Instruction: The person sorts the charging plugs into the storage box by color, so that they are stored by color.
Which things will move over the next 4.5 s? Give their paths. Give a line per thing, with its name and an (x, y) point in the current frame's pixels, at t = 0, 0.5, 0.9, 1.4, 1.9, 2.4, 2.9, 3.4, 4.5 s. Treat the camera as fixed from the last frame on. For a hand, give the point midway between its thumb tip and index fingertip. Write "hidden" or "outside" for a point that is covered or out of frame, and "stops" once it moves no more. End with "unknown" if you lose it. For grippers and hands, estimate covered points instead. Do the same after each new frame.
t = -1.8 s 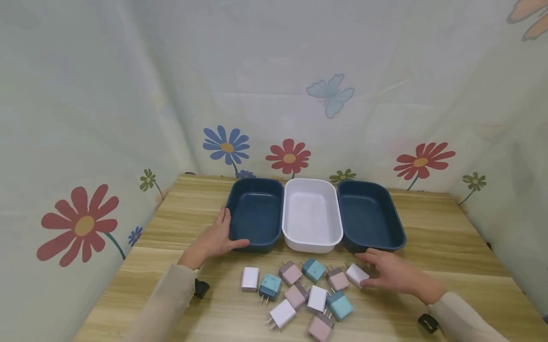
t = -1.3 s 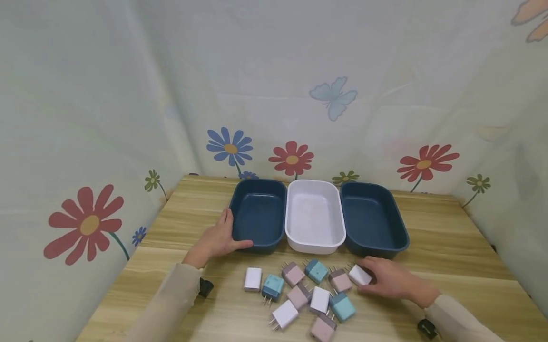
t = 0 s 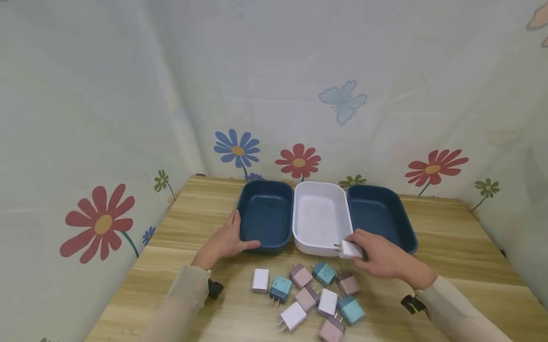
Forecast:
white charging plug: (352, 250) (339, 240) (328, 235) (315, 231) (300, 228) (295, 223) (293, 221) (290, 220) (284, 209)
right hand: (341, 249) (330, 239) (319, 236) (306, 232) (293, 228) (288, 223) (286, 221) (284, 221) (279, 208)

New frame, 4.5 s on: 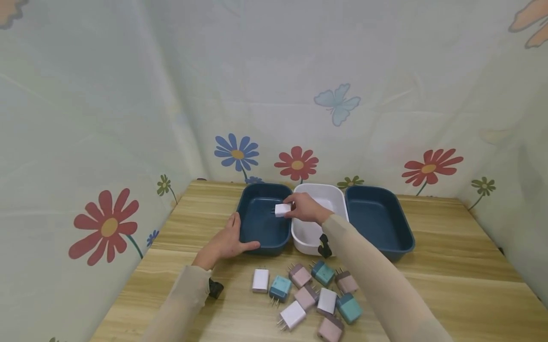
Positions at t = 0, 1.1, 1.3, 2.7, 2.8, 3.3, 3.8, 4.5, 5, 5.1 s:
right hand: (278, 209) (288, 200) (292, 201) (317, 267) (318, 273) (319, 290) (319, 295) stops

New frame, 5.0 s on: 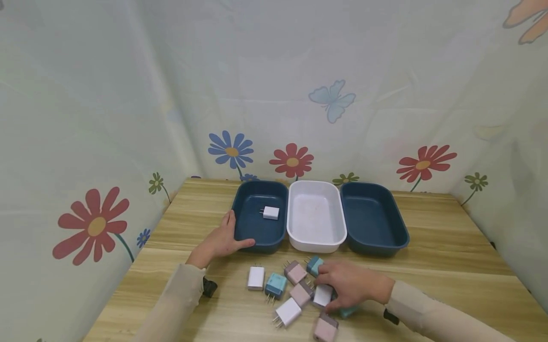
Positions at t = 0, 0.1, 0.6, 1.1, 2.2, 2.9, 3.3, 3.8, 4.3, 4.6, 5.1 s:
white charging plug: (322, 296) (323, 295) (324, 292) (322, 287) (307, 256) (294, 237) (291, 231) (283, 224) (277, 219) stops
right hand: (314, 295) (314, 293) (315, 288) (315, 283) (299, 254) (286, 236) (283, 230) (276, 223) (270, 217) stops

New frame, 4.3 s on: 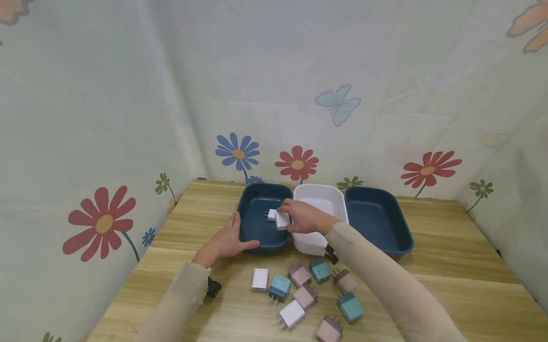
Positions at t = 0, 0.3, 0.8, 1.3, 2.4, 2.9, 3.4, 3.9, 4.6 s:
white charging plug: (283, 220) (281, 221) (280, 222) (272, 229) stops
right hand: (275, 219) (274, 219) (274, 220) (275, 218) (291, 244) (288, 262) (285, 278) (284, 297) (286, 303)

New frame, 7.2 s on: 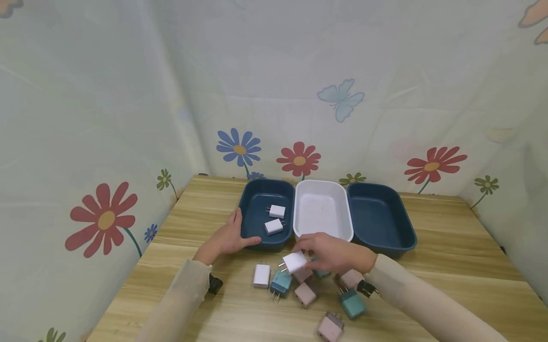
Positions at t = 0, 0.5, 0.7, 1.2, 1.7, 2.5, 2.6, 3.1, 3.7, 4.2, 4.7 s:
white charging plug: (295, 261) (296, 237) (295, 228) (286, 217) (277, 212) (256, 216) stops
right hand: (292, 259) (294, 236) (292, 228) (283, 216) (275, 211) (264, 208) (264, 208) (270, 213) (268, 250) (264, 271) (257, 276)

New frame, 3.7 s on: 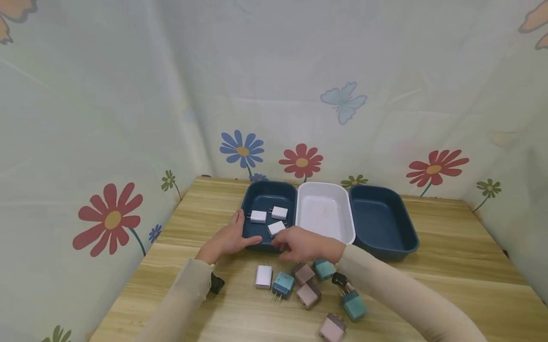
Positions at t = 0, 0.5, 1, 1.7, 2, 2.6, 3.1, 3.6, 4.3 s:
white charging plug: (264, 276) (264, 276) (263, 278) (262, 284) (264, 285) (279, 270) (283, 245) (281, 231) (273, 230)
right hand: (270, 250) (266, 271) (259, 276) (255, 281) (259, 282) (272, 266) (277, 243) (274, 230) (266, 228)

